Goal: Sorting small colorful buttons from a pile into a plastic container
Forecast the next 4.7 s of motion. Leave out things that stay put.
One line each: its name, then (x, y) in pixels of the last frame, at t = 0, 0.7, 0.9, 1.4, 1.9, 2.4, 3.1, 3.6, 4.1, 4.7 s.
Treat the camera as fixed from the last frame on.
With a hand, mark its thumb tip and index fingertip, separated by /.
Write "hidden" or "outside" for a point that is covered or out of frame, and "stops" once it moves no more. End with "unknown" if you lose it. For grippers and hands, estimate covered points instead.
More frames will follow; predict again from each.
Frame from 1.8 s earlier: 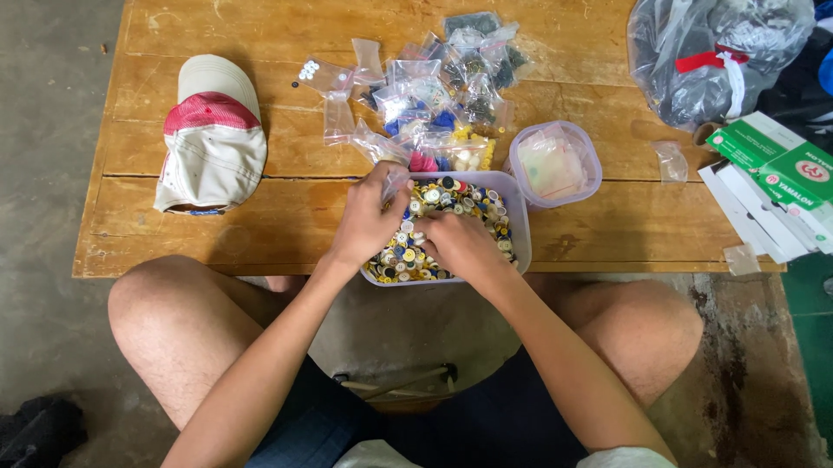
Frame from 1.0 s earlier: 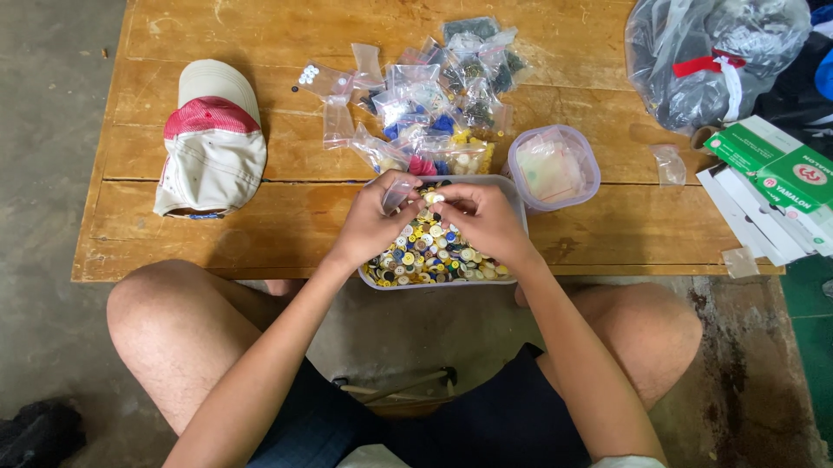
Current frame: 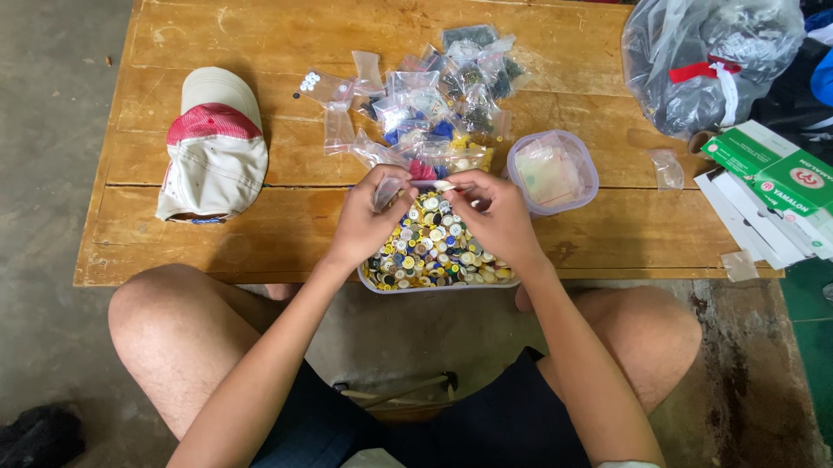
small clear zip bag: (388, 191) (417, 216) (411, 206) (398, 212) (404, 207) (397, 209) (399, 219) (406, 221) (405, 226) (412, 243)
left hand: (412, 193)/(412, 176) (429, 228)/(428, 215) (430, 219)/(433, 207) (413, 207)/(416, 213) (415, 210)/(417, 211) (412, 207)/(420, 203) (414, 216)/(413, 209) (423, 224)/(412, 216) (424, 230)/(419, 217) (435, 252)/(425, 240)
right hand: (448, 197)/(446, 181) (436, 212)/(423, 203) (438, 205)/(418, 188) (417, 228)/(464, 201) (416, 233)/(444, 200) (431, 237)/(433, 208) (468, 218)/(457, 202) (453, 242)/(462, 236) (478, 246)/(471, 242) (474, 253)/(467, 246)

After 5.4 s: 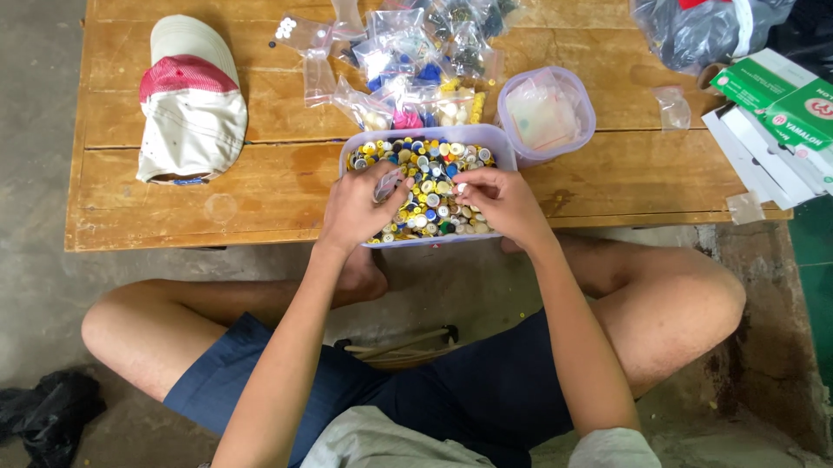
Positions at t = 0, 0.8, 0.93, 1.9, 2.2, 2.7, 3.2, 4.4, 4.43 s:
small clear zip bag: (388, 185) (414, 198) (416, 199) (415, 195) (411, 193) (390, 168) (408, 181) (401, 173) (401, 173)
small white button: (461, 189) (449, 179) (442, 183) hidden hidden hidden hidden hidden hidden
left hand: (406, 185)/(399, 184) (430, 216)/(425, 185) (430, 222)/(423, 185) (428, 211)/(423, 180) (427, 207)/(428, 178) (388, 170)/(403, 155) (410, 176)/(413, 210) (395, 172)/(410, 168) (396, 172)/(410, 171)
right hand: (465, 190)/(454, 178) (456, 188)/(448, 173) (452, 188)/(445, 173) (445, 200)/(427, 169) (444, 194)/(418, 183) (449, 214)/(444, 205) (429, 223)/(430, 213) (461, 195)/(467, 186) (459, 196)/(467, 189)

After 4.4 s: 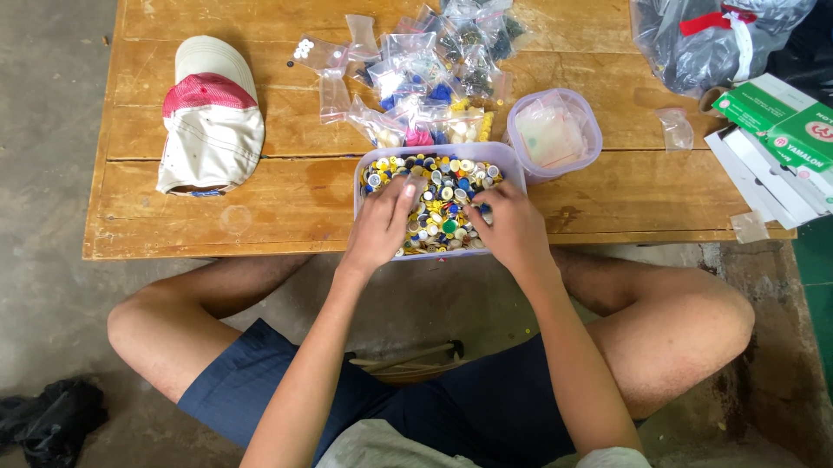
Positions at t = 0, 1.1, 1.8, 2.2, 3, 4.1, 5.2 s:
small clear zip bag: (414, 189) (422, 206) (423, 211) (423, 210) (420, 212) (412, 199) (424, 202)
cream white button: hidden hidden hidden hidden hidden (435, 208) (439, 189)
left hand: (410, 188)/(422, 186) (437, 215)/(436, 193) (431, 232)/(439, 202) (430, 234)/(438, 204) (429, 230)/(435, 209) (434, 207)/(437, 198) (432, 205)/(438, 198)
right hand: (469, 211)/(477, 205) (452, 219)/(441, 204) (456, 226)/(440, 207) (454, 218)/(447, 207) (471, 213)/(464, 215) (439, 216)/(439, 209) (457, 205)/(439, 193)

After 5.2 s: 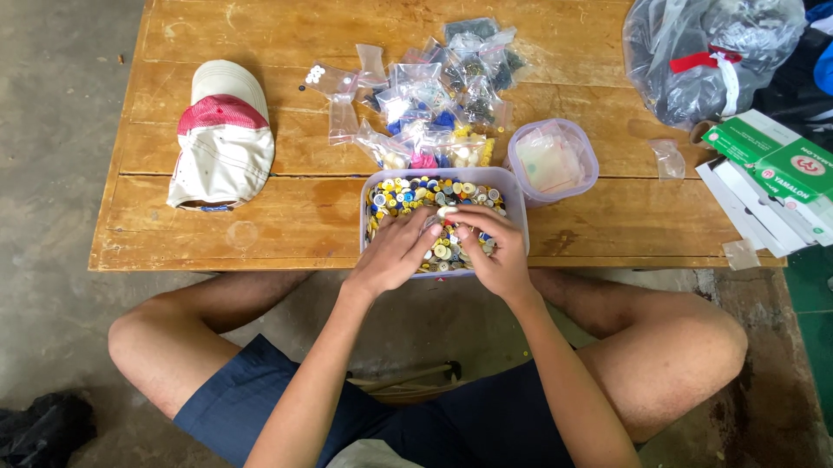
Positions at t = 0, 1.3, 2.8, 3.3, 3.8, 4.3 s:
small clear zip bag: (431, 222) (429, 229) (415, 205) (407, 201) (402, 200) (400, 200)
left hand: (439, 225)/(444, 219) (447, 233)/(451, 225) (426, 205)/(414, 200) (412, 195)/(417, 200) (395, 200)/(413, 196) (399, 199)/(410, 194)
right hand: (463, 226)/(446, 214) (458, 227)/(441, 224) (480, 231)/(479, 217) (446, 224)/(435, 213) (440, 219)/(432, 201) (438, 230)/(432, 224)

